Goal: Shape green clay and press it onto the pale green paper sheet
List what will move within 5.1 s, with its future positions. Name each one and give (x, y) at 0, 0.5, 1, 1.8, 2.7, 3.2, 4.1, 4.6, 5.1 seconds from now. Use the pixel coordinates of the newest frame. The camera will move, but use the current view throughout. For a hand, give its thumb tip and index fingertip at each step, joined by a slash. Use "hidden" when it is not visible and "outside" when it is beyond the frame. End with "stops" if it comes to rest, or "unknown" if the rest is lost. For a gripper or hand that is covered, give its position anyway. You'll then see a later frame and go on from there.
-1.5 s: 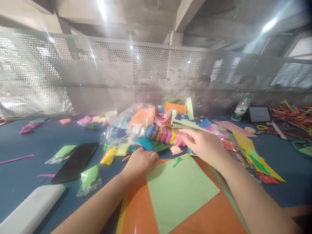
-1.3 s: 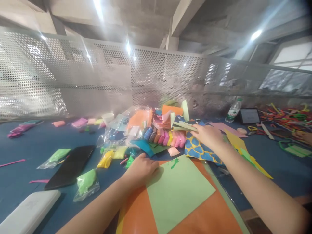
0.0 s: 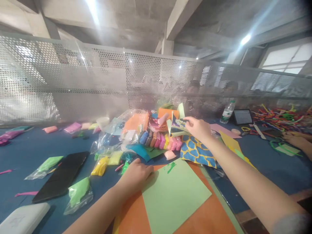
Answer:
green clay lump: hidden hidden hidden hidden hidden hidden (160, 168) (155, 162) (150, 157)
dark purple flower picture card: (158, 122) (153, 119) (151, 119) (151, 123) (154, 125) stops
starry sky picture card: (181, 124) (195, 127) stops
left hand: (152, 171)/(148, 176) (152, 172)/(148, 177) (152, 172)/(147, 176) (155, 171)/(149, 175) (161, 169)/(162, 163) (162, 169)/(162, 164) (161, 171)/(161, 164) (156, 164)/(159, 154) (153, 162)/(155, 151)
right hand: (188, 123)/(183, 119) (162, 124)/(161, 125) (154, 129)/(153, 132) (157, 132)/(152, 125) (161, 165)/(154, 165) (159, 170)/(155, 171) (163, 167)/(163, 175) (166, 162)/(165, 164) (168, 159)/(164, 154)

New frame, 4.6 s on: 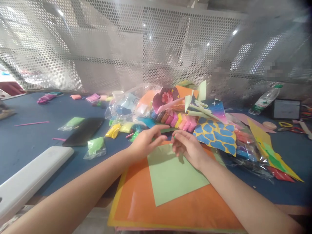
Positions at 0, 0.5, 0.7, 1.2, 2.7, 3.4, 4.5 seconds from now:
green clay lump: (162, 134) (158, 128) (159, 128) hidden hidden hidden (172, 137)
left hand: (163, 136)/(168, 127) (160, 134)/(163, 124) (162, 133)/(164, 125) (167, 144)/(176, 131) (157, 139)/(163, 138) (156, 135)/(161, 137) (169, 140)/(173, 133)
right hand: (174, 135)/(173, 137) (177, 133)/(173, 129) (172, 138)/(167, 136) (169, 138)/(169, 143) (176, 137)/(172, 132) (170, 145)/(168, 147) (170, 140)/(173, 138)

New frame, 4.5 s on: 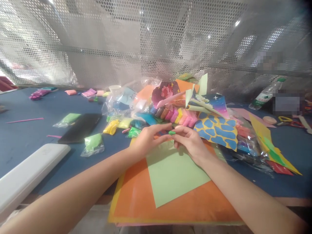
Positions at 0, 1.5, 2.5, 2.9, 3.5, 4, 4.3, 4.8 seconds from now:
left hand: (169, 136)/(173, 129) (170, 137)/(178, 130) (169, 133)/(171, 137) (174, 138)/(176, 144) (173, 134)/(175, 140) (174, 134)/(179, 135) (175, 134)/(175, 140) (175, 138)/(168, 148)
right hand: (170, 135)/(173, 134) (173, 134)/(167, 143) (170, 137)/(167, 129) (173, 134)/(169, 135) (173, 134)/(168, 130) (174, 137)/(169, 132) (173, 138)/(168, 134) (171, 140)/(169, 140)

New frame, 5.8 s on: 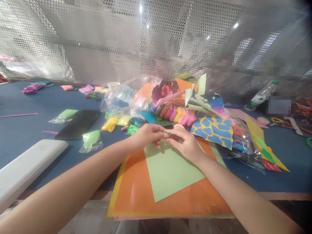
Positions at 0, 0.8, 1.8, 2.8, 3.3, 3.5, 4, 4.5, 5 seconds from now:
pale green paper sheet: (174, 168) (174, 168) (174, 168) (174, 168) (176, 178) (179, 176) stops
green clay lump: (168, 135) (157, 132) (155, 136) (155, 143) hidden hidden hidden hidden (158, 143)
small green clay piece: hidden hidden hidden hidden (164, 132) (169, 138) (163, 142) (153, 168) (154, 162)
left hand: (169, 135)/(169, 136) (154, 134)/(160, 135) (159, 138)/(161, 138) (158, 145)/(163, 149) (157, 132)/(158, 135) (158, 136)/(162, 137) (160, 140)/(163, 141) (162, 146)/(162, 150) (160, 145)/(166, 149)
right hand: (168, 140)/(163, 133) (179, 126)/(180, 130) (178, 126)/(175, 124) (186, 138)/(190, 146) (162, 131)/(156, 129) (162, 142)/(162, 143) (164, 145)/(160, 142) (161, 158)/(158, 161) (156, 165)/(153, 163)

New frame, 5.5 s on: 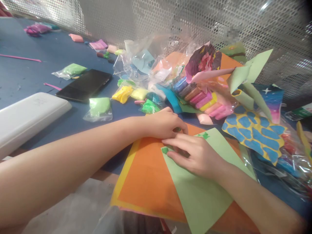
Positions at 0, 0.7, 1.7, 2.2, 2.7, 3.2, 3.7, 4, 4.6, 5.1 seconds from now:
green clay lump: (177, 130) (178, 130) (178, 130) (178, 130) (178, 130) (178, 131) (177, 132) (184, 123) (192, 119) (192, 120)
small green clay piece: (165, 150) (165, 151) (164, 150) (164, 150) (165, 149) (167, 149) (170, 149) (175, 147) stops
left hand: (178, 134)/(184, 140) (180, 135)/(184, 141) (181, 135)/(185, 141) (182, 136)/(185, 141) (183, 136)/(184, 142) (182, 137)/(182, 142) (183, 137)/(182, 142) (179, 128)/(193, 129) (195, 126)/(203, 112) (187, 126)/(189, 115)
right hand: (170, 152)/(163, 144) (175, 153)/(165, 150) (173, 159)/(164, 152) (174, 158)/(164, 152) (176, 156)/(167, 153) (178, 154)/(170, 153) (183, 155)/(175, 154) (197, 127)/(190, 128) (196, 119)/(191, 123) (193, 123)/(187, 118)

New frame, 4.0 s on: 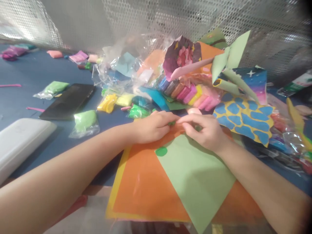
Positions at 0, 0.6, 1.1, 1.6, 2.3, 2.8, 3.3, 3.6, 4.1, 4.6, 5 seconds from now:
green clay lump: (172, 123) (178, 118) (179, 119) hidden hidden hidden hidden hidden hidden hidden hidden
small green clay piece: hidden hidden hidden hidden (193, 105) (189, 108) (182, 118) (177, 125) (179, 121) (181, 117) (182, 117)
left hand: (168, 128)/(182, 127) (181, 125)/(188, 108) (175, 125)/(176, 113) (184, 129)/(183, 118) (170, 108)/(180, 104) (166, 120)/(175, 115) (182, 124)/(186, 110) (184, 128)/(189, 119) (187, 126)/(194, 122) (182, 122)/(190, 116) (184, 122)/(189, 118)
right hand: (184, 125)/(178, 127) (182, 117)/(178, 122) (180, 121)/(174, 117) (178, 124)/(179, 127) (196, 104)/(192, 97) (189, 111)/(185, 100) (180, 118)/(174, 119) (177, 127)/(163, 121) (178, 124)/(175, 131) (182, 118)/(174, 120) (184, 115)/(179, 126)

